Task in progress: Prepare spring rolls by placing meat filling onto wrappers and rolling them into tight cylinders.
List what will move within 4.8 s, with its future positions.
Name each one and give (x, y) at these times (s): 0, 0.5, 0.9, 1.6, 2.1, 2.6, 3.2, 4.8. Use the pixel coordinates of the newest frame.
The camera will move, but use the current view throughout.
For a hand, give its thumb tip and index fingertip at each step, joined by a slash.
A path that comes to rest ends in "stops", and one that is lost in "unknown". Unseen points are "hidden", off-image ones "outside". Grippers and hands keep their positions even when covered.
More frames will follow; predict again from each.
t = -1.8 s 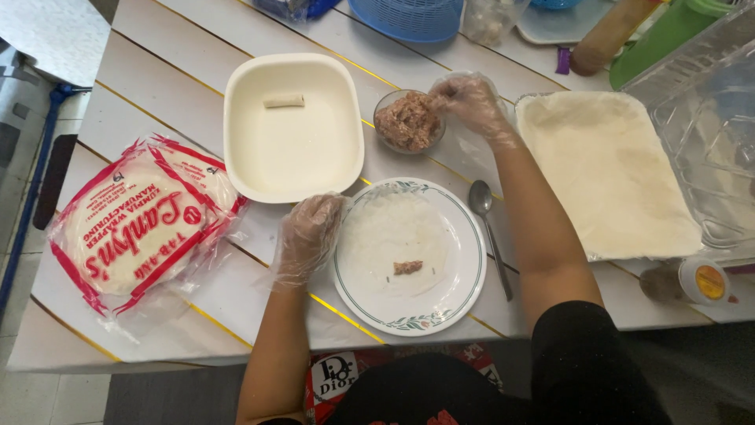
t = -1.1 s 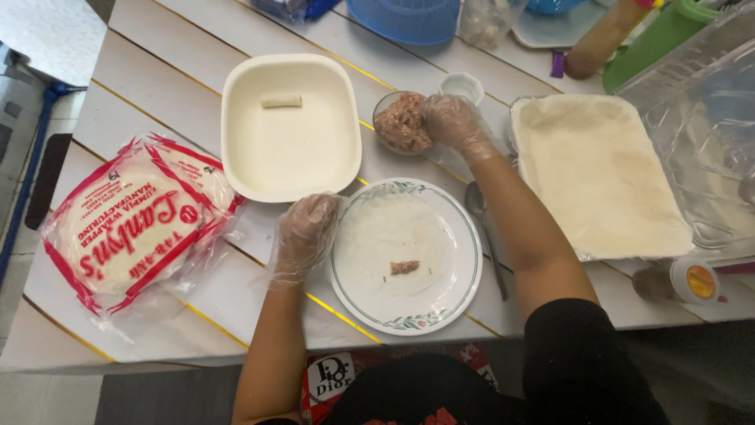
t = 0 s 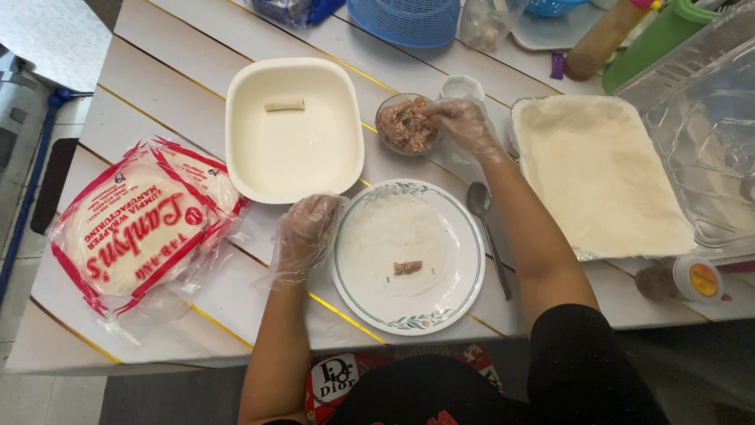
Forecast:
left hand: (338, 206)/(338, 207) (332, 199)/(331, 196) (363, 223)/(366, 221) (396, 270)/(395, 264) (395, 274)/(393, 267) (397, 274)/(389, 259) (411, 277)/(405, 262) (379, 236)/(380, 236)
right hand: (429, 119)/(422, 114) (435, 102)/(440, 100) (402, 264)/(401, 257) (405, 272)/(406, 264) (402, 276)/(396, 261) (404, 262)/(410, 252) (448, 162)/(443, 148) (438, 102)/(437, 102)

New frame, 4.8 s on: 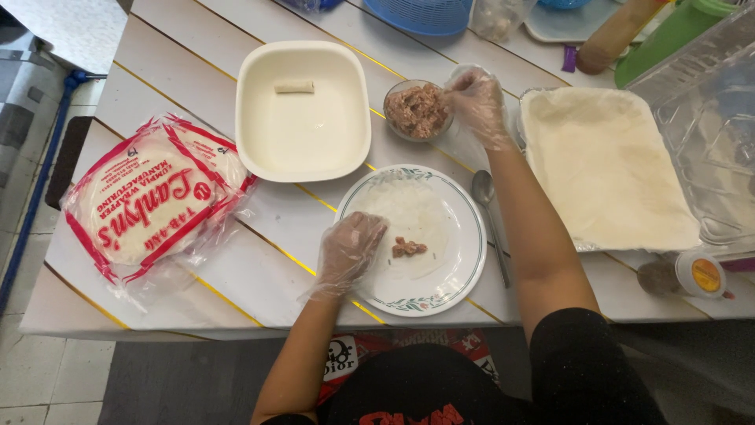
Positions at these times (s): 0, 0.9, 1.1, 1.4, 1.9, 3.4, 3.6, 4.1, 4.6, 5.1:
left hand: (381, 224)/(381, 224) (402, 253)/(389, 241) (401, 256)/(389, 251) (400, 262)/(394, 253) (397, 254)/(395, 252) (408, 256)/(396, 241) (391, 243)/(389, 230) (392, 257)/(390, 249) (397, 250)/(390, 250) (397, 260)/(397, 253)
right hand: (445, 94)/(444, 94) (407, 268)/(398, 236) (404, 268)/(403, 253) (414, 264)/(408, 250) (410, 259)/(409, 257) (438, 102)/(441, 101) (451, 98)/(451, 91) (405, 263)/(399, 246) (406, 252)/(406, 243) (413, 261)/(403, 253)

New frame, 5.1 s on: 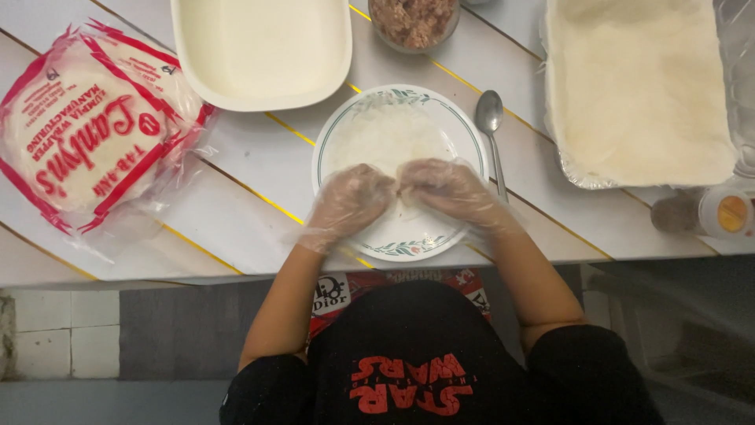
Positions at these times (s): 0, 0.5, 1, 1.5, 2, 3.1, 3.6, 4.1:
left hand: (391, 192)/(391, 183) (393, 198)/(392, 196) (392, 201)/(389, 194) (389, 200)/(382, 198) (393, 201)/(390, 196) (391, 198)/(391, 192) (402, 204)/(400, 195) (389, 199)/(388, 194)
right hand: (408, 194)/(397, 185) (402, 197)/(404, 193) (398, 203)/(397, 194) (414, 202)/(416, 196) (406, 205)/(400, 193) (411, 200)/(413, 190) (406, 196)/(406, 196) (403, 206)/(399, 198)

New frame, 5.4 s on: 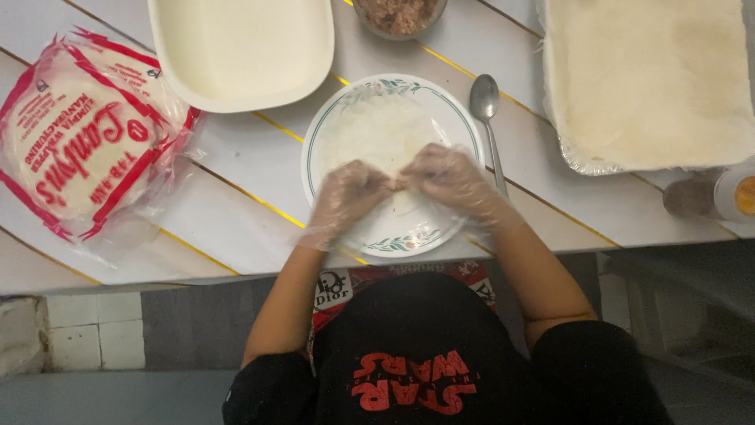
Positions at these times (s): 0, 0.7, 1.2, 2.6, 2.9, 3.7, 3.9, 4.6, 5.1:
left hand: (389, 193)/(388, 186) (377, 194)/(379, 187) (383, 190)/(381, 187) (383, 188)/(382, 176) (368, 192)/(367, 183) (371, 190)/(369, 185) (372, 186)/(369, 182) (383, 187)/(378, 182) (387, 190)/(383, 182)

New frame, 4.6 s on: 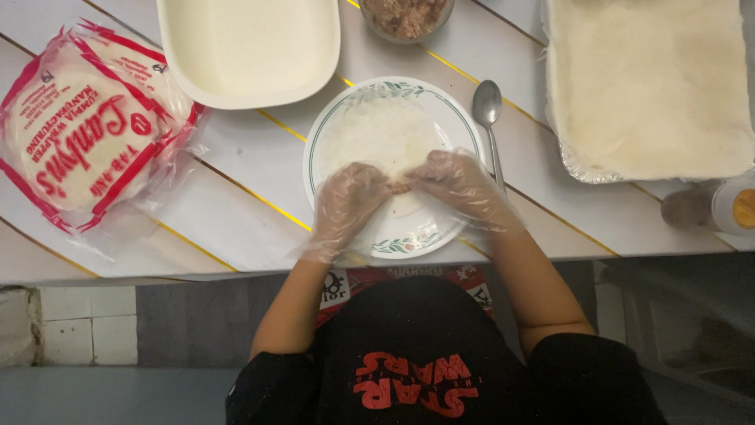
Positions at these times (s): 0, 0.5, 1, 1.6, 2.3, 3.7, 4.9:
thin white spring roll wrapper: (381, 155) (381, 155) (381, 155) (381, 155) (381, 155) (381, 155) (396, 144)
left hand: (389, 188)/(384, 182) (392, 191)/(389, 183) (387, 194)/(384, 182) (395, 191)/(397, 188) (394, 190)/(389, 183) (382, 174)/(371, 165) (375, 179)/(377, 171)
right hand: (408, 187)/(405, 183) (405, 192)/(404, 185) (407, 192)/(401, 183) (407, 187)/(403, 182) (402, 191)/(394, 180) (407, 179)/(405, 167) (396, 180)/(398, 160)

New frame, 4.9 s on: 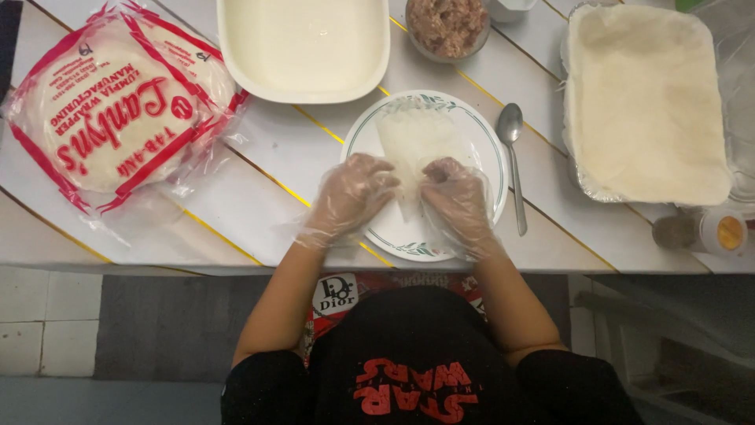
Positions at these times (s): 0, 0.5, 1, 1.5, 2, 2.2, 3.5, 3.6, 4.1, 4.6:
thin white spring roll wrapper: (415, 159) (416, 157) (410, 160) (409, 161) (409, 163) (405, 161) (405, 160) (404, 161) (401, 165) (397, 160)
left hand: (391, 191)/(394, 184) (390, 197)/(400, 182) (367, 175)/(389, 164) (380, 191)/(388, 185) (450, 163)/(450, 163) (443, 154)/(446, 157) (395, 169)/(390, 170) (391, 169)/(386, 171) (367, 181)/(382, 179) (356, 161)/(377, 142)
right hand: (415, 193)/(418, 174) (422, 194)/(422, 178) (420, 198)/(404, 189) (427, 194)/(412, 186) (502, 180)/(496, 163) (500, 179)/(493, 163) (430, 187)/(419, 179) (423, 190)/(409, 183) (428, 161)/(399, 152) (431, 159)/(401, 140)

